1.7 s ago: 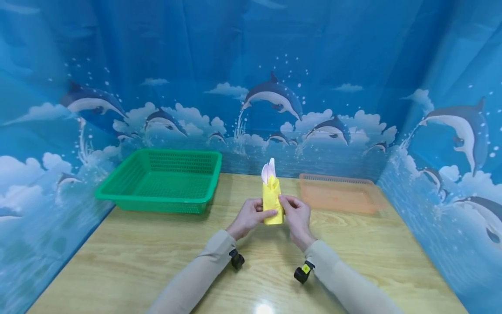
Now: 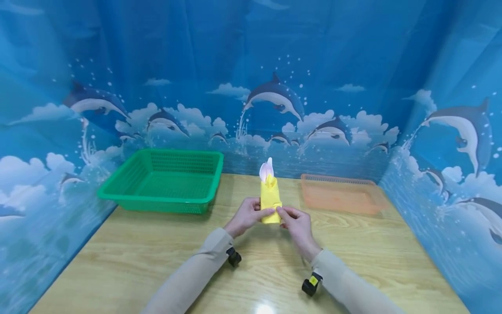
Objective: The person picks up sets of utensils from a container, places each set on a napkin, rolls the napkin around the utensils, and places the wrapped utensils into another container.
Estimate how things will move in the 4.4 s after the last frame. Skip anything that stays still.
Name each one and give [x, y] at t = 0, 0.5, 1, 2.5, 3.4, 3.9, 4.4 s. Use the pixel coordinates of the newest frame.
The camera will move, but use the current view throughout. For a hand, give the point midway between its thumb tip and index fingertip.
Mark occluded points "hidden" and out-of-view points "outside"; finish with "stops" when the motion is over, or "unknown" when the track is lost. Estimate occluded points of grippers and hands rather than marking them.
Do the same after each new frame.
utensils wrapped in yellow napkin: [270, 194] [268, 193] [273, 195] [242, 175] [199, 172] [204, 182] [206, 187]
left hand: [274, 209] [273, 208] [277, 209] [243, 186] [197, 179] [197, 192] [198, 192]
right hand: [277, 207] [276, 212] [278, 211] [289, 197] stops

